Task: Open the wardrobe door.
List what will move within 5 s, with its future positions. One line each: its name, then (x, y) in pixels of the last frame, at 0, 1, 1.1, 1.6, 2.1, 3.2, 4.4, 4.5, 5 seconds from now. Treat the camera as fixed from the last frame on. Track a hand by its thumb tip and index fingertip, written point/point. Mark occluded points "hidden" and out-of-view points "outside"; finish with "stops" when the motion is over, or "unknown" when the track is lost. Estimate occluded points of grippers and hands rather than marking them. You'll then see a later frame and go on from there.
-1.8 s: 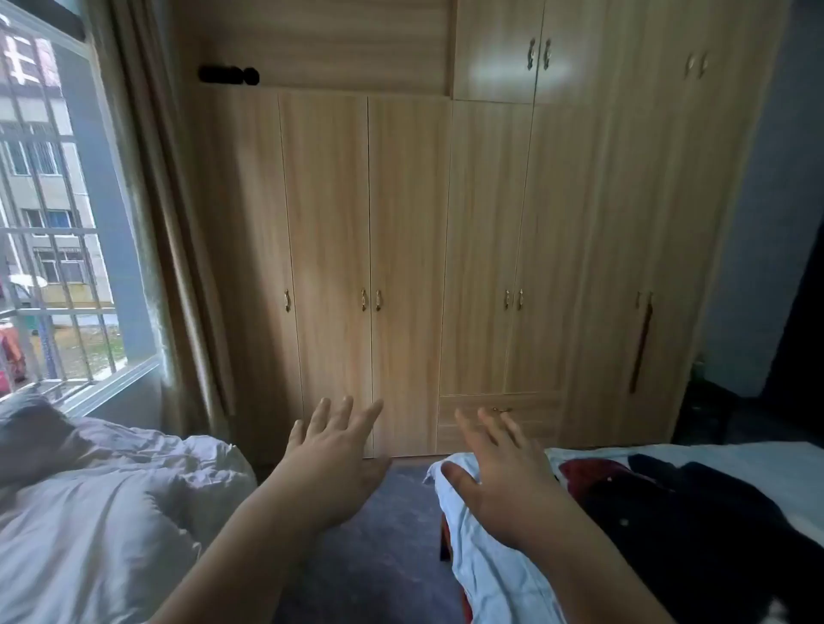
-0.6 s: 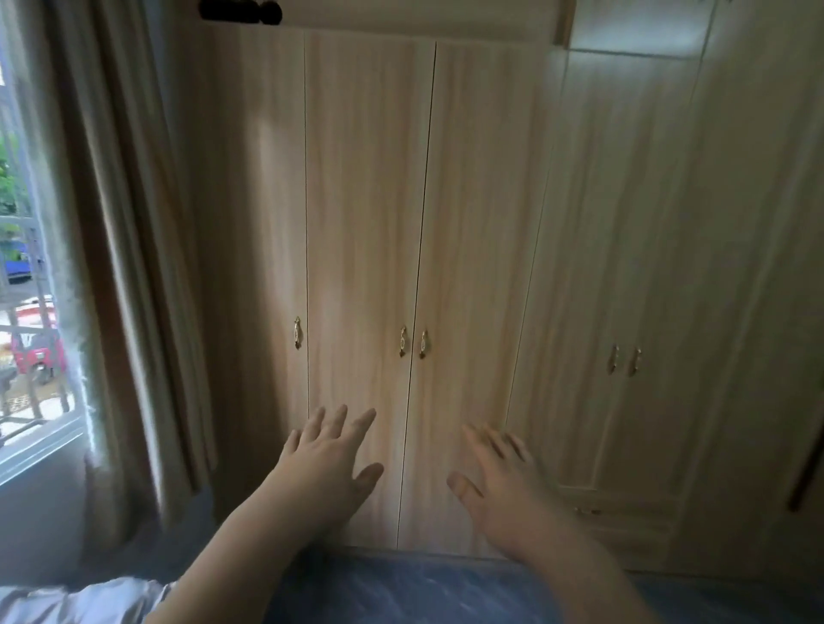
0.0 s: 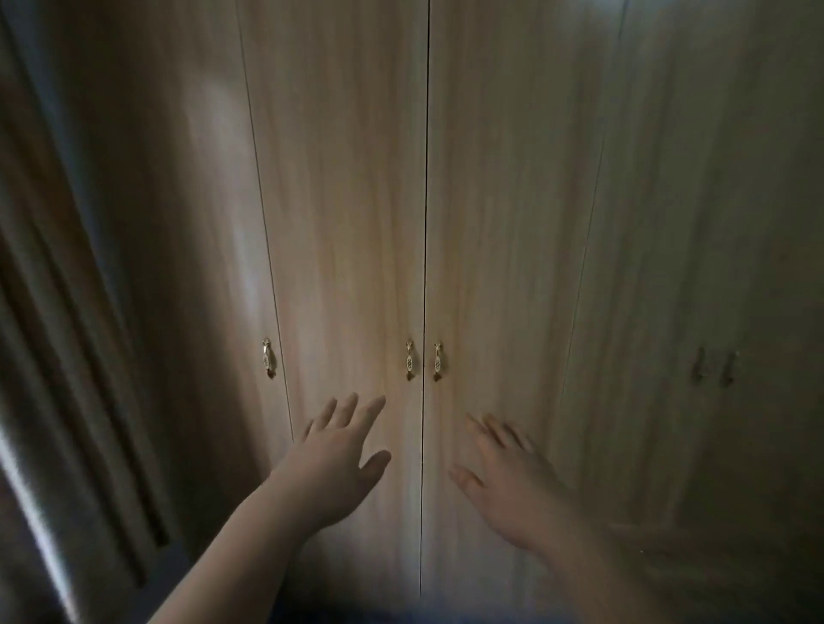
wooden wardrobe door: (502, 296) (502, 296) (492, 316) (487, 324) (600, 352) outside stops
wooden wardrobe door: (345, 296) (345, 296) (345, 296) (345, 296) (345, 296) (345, 296) (308, 362) (278, 366) (221, 383)
left hand: (389, 442)/(382, 383) (400, 372)/(402, 351) (400, 377)/(403, 356) (415, 390)/(413, 367) (532, 434)/(532, 404) (419, 393)/(412, 373) (317, 433)/(309, 413) (289, 437)/(280, 418) (287, 566)/(286, 515)
right hand: (448, 456)/(468, 405) (426, 366)/(437, 350) (426, 367)/(434, 355) (443, 399)/(452, 377) (585, 455)/(596, 432) (446, 413)/(447, 385) (381, 470)/(389, 430) (357, 475)/(365, 434) (310, 534)/(333, 489)

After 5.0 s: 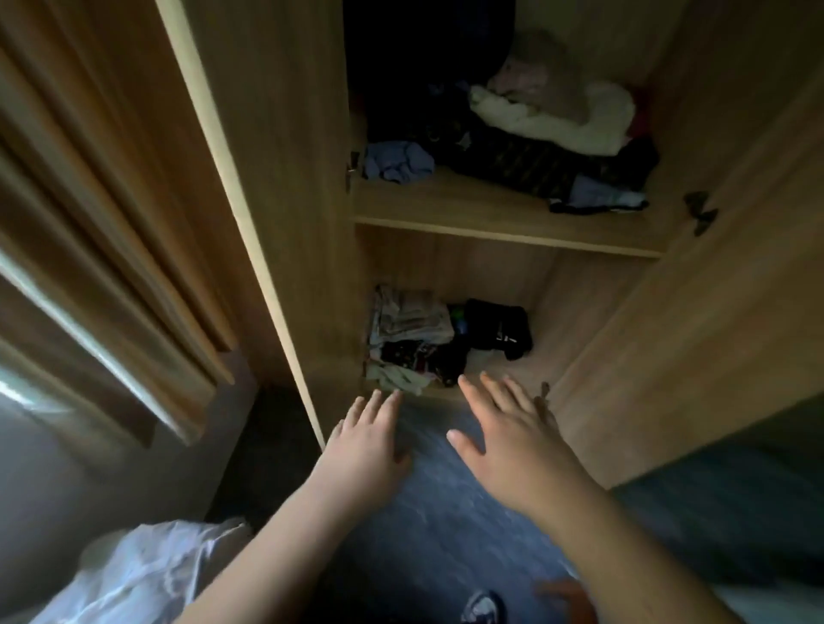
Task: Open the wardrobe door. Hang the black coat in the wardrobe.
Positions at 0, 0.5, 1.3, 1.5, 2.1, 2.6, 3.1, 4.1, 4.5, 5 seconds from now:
left hand: (410, 441)/(396, 382) (664, 578)/(646, 495) unknown
right hand: (449, 423)/(464, 366) outside/(730, 559) unknown

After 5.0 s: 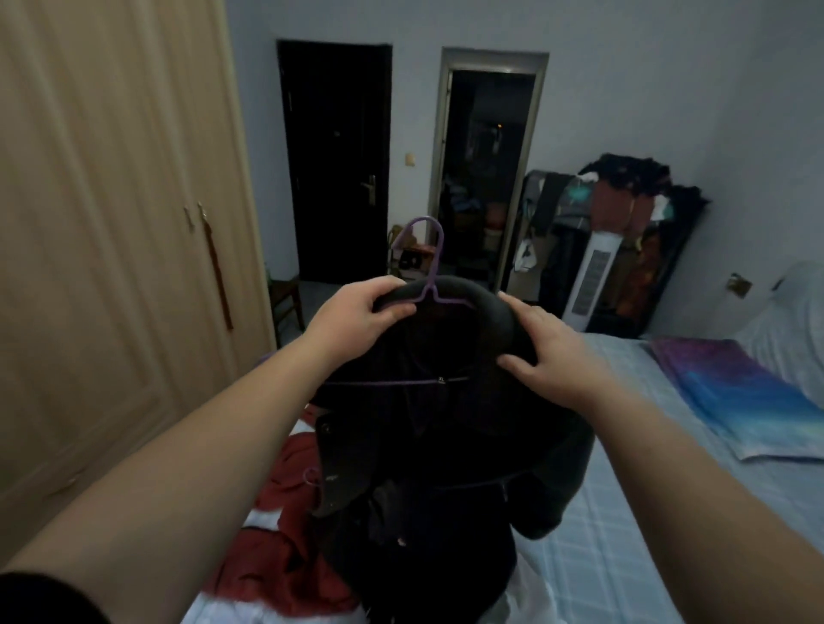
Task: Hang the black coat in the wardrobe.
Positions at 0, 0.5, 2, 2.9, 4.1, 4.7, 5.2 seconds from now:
black coat on purple hanger: (431, 444) (460, 459) (439, 419) (440, 443) (433, 452) (429, 427) (382, 409)
left hand: (414, 308)/(417, 297) (378, 313)/(374, 264) (298, 269)/(301, 255) (304, 297)/(319, 293) (391, 335)/(414, 301) (384, 299)/(401, 260) (341, 264)/(351, 207)
right hand: (499, 356)/(505, 288) (480, 329)/(488, 290) (491, 298)/(477, 253) (528, 313)/(517, 275) (586, 353)/(567, 342) (519, 372)/(510, 299) (430, 302)/(437, 260)

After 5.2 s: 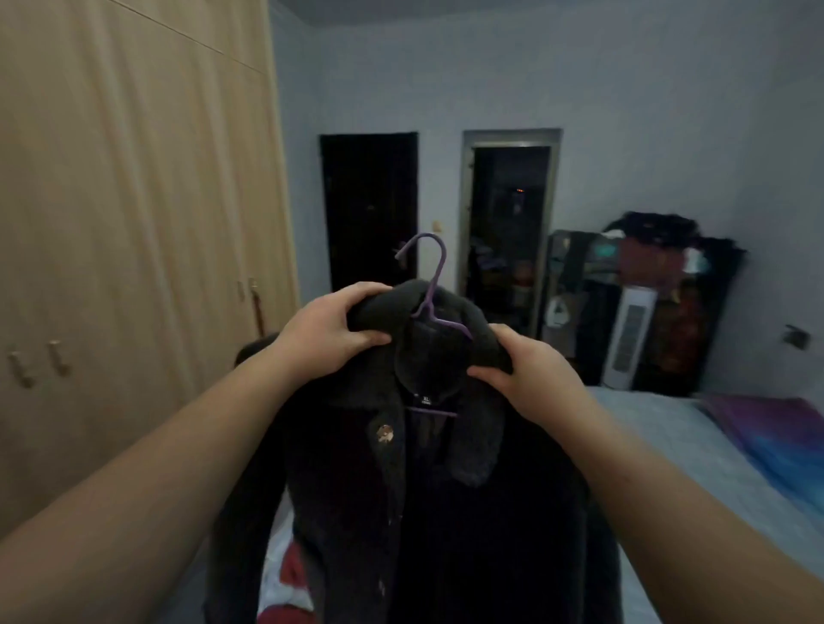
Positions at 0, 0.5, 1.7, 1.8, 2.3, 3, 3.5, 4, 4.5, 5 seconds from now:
black coat on purple hanger: (425, 476) (213, 463) hidden hidden outside outside outside outside outside outside
left hand: (389, 340)/(398, 291) (59, 269)/(77, 245) unknown
right hand: (469, 372)/(474, 332) (242, 314)/(218, 213) unknown

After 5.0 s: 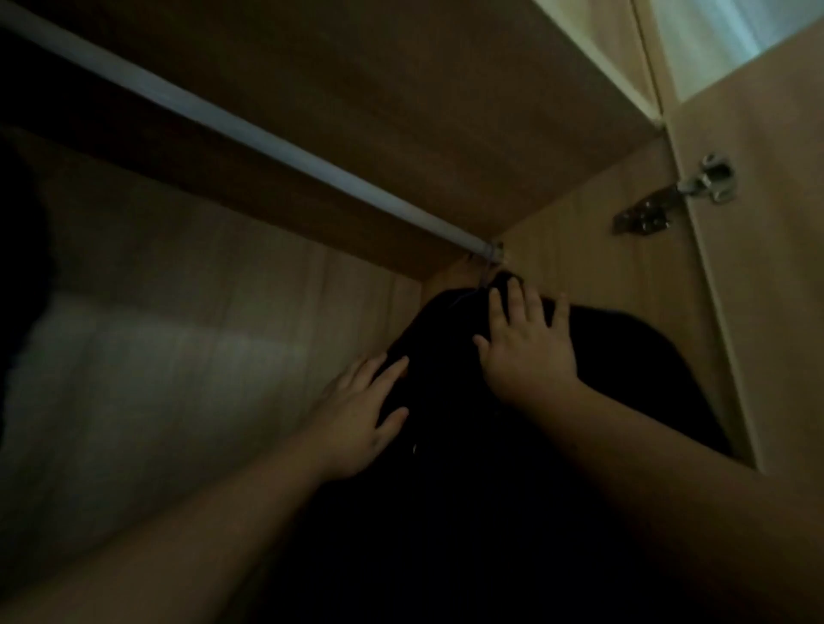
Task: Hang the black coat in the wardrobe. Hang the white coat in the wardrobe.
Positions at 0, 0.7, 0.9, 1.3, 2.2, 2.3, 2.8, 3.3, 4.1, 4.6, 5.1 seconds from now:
black coat on purple hanger: (515, 476) outside outside outside outside outside outside stops
left hand: (403, 409)/(403, 355) outside outside outside outside outside unknown
right hand: (477, 333)/(498, 287) outside outside outside outside outside unknown

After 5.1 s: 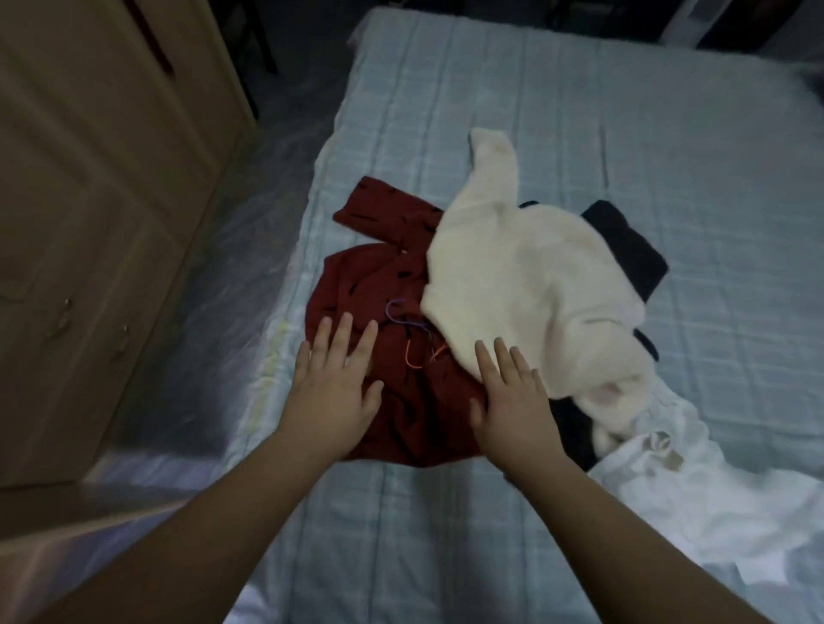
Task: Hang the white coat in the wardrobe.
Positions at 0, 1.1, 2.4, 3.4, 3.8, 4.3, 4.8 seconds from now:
white coat on red hanger: (534, 296) (561, 289) (721, 473) hidden hidden hidden hidden
left hand: (379, 386)/(370, 324) (448, 384)/(450, 328) unknown
right hand: (477, 404)/(484, 347) (534, 337)/(534, 324) unknown

